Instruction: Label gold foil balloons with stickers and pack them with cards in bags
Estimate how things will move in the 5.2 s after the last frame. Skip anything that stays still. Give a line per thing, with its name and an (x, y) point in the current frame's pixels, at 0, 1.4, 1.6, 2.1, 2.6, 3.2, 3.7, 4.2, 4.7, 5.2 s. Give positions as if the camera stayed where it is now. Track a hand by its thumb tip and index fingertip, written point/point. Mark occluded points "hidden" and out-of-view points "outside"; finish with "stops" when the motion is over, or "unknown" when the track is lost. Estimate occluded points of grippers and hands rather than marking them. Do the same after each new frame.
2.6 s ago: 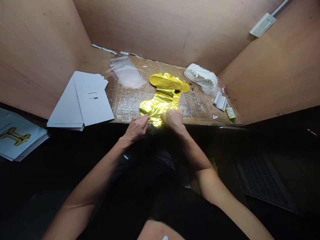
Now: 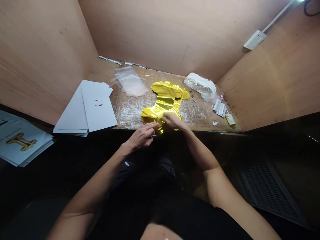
sticker sheet: hidden (149, 135) (147, 135) (150, 137) (152, 138) (148, 132) (151, 140) (152, 140) (148, 145) (150, 142)
gold foil balloon: (161, 113) (160, 94) (160, 94) (160, 94) hidden hidden hidden hidden hidden hidden
gold foil balloon: hidden (162, 115) (162, 115) (160, 113) (161, 114) (168, 91) hidden hidden hidden hidden
left hand: (150, 136)/(153, 137) (145, 125)/(141, 126) (142, 124)/(139, 126) (147, 132)/(148, 134) (152, 134)/(153, 136) (146, 122)/(142, 124) (148, 126)/(145, 129) (149, 125)/(146, 130) (150, 130)/(147, 134) (150, 131)/(148, 134)
right hand: (161, 117)/(164, 121) (161, 129)/(160, 130) (161, 129)/(159, 132) (161, 121)/(163, 120) (161, 118)/(164, 121) (157, 124)/(157, 116) (158, 130)/(161, 134) (157, 129)/(155, 130) (161, 120)/(162, 123) (160, 123)/(164, 125)

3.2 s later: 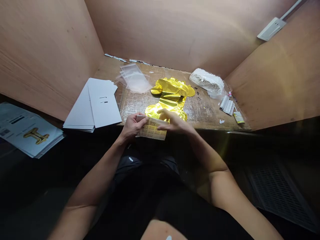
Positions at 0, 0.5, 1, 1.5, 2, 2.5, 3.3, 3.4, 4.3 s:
sticker sheet: (152, 129) (155, 137) (156, 137) (152, 142) (154, 139) (162, 135) (158, 134) (160, 134) (156, 137)
left hand: (150, 119)/(146, 121) (152, 123)/(149, 126) (153, 122)/(150, 127) (154, 128)/(151, 131) (154, 129)/(152, 131) (158, 126)/(156, 130) (156, 123)/(154, 120) (155, 125)/(153, 119) (152, 123)/(147, 118)
right hand: (161, 121)/(161, 113) (162, 128)/(165, 132) (161, 127)/(159, 127) (165, 117)/(167, 121) (164, 120)/(168, 122) unknown

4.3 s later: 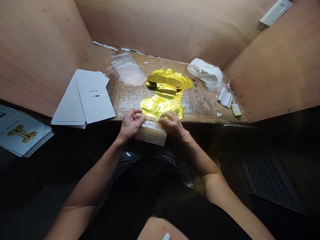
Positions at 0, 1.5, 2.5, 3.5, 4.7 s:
sticker sheet: (151, 132) (148, 137) (146, 142) (150, 136) (149, 140)
gold foil balloon: (162, 105) (162, 105) (160, 104) (170, 81) hidden
left hand: (148, 118)/(142, 112) (147, 119)/(134, 100) (149, 130)/(151, 114) (150, 119)/(147, 118) (147, 129)/(152, 117)
right hand: (161, 119)/(160, 122) (156, 118)/(155, 120) (159, 115)/(163, 117) (154, 123)/(154, 128) unknown

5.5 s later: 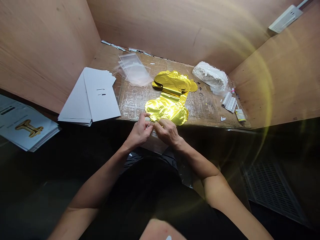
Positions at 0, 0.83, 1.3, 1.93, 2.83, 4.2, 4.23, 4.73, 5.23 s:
sticker sheet: (155, 141) (155, 138) (154, 145) (154, 142) (153, 127) hidden hidden hidden (157, 127)
gold foil balloon: (167, 109) (167, 109) (166, 107) (167, 107) (178, 89) hidden hidden hidden hidden
gold foil balloon: hidden hidden hidden hidden (167, 108) (165, 106) (165, 106) (166, 107) (178, 82)
left hand: (154, 127)/(151, 117) (156, 131)/(152, 119) (151, 133)/(157, 118) (149, 133)/(155, 118) (150, 118)/(145, 114) (152, 128)/(152, 130) (152, 128)/(152, 130) (157, 132)/(156, 135) (152, 116)/(148, 118)
right hand: (154, 125)/(156, 129) (156, 128)/(153, 127) (165, 117)/(167, 121) (166, 114)/(170, 114) (162, 124)/(162, 122) (165, 117)/(167, 118) (164, 118)/(167, 119) (166, 112)/(173, 114) (171, 109)/(170, 102)

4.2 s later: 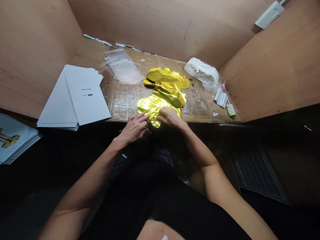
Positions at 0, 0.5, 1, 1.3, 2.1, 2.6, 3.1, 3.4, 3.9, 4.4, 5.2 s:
sticker sheet: hidden hidden (150, 127) (150, 125) (151, 136) (153, 135) (153, 139) (148, 139) (146, 138) (152, 138) (148, 138)
gold foil balloon: (158, 105) (159, 106) (170, 79) hidden hidden hidden hidden hidden hidden hidden hidden
gold foil balloon: hidden hidden (163, 107) (163, 107) (163, 107) (163, 107) (163, 107) (161, 106) (160, 105) (172, 83) hidden
left hand: (146, 128)/(146, 130) (152, 132)/(151, 134) (145, 116)/(141, 118) (144, 114)/(138, 120) (148, 116)/(145, 121) (149, 117)/(145, 125) (146, 116)/(142, 125) (150, 122)/(147, 127) (151, 125)/(148, 128) (151, 121)/(153, 123) (148, 120)/(146, 125)
right hand: (158, 117)/(161, 117) (160, 111)/(166, 113) (164, 107)/(163, 100) (158, 122)/(162, 121) (160, 122)/(165, 127) (156, 125)/(159, 128) (157, 126)/(156, 128) (158, 114)/(160, 117) (158, 116)/(162, 117) (192, 84)/(191, 85) (157, 116)/(158, 119)

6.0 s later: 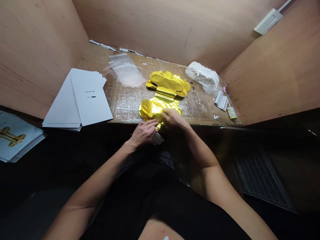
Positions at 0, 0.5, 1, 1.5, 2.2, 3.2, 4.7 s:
sticker sheet: (156, 139) (148, 131) (147, 137) (146, 140) (151, 142) (146, 134) (143, 138)
gold foil balloon: (159, 109) (168, 83) hidden hidden hidden hidden hidden
gold foil balloon: hidden (160, 108) (160, 108) (160, 107) (159, 112) (170, 84) hidden
left hand: (156, 129)/(156, 131) (139, 111)/(136, 121) (140, 112)/(138, 122) (150, 126)/(150, 128) (156, 131)/(155, 134) (138, 111)/(133, 121) (149, 126)/(147, 130)
right hand: (161, 113)/(164, 117) (165, 111)/(161, 110) (156, 127)/(153, 127) (156, 117)/(161, 119) (165, 105)/(168, 110) (161, 125)/(158, 122) (157, 119)/(161, 116)

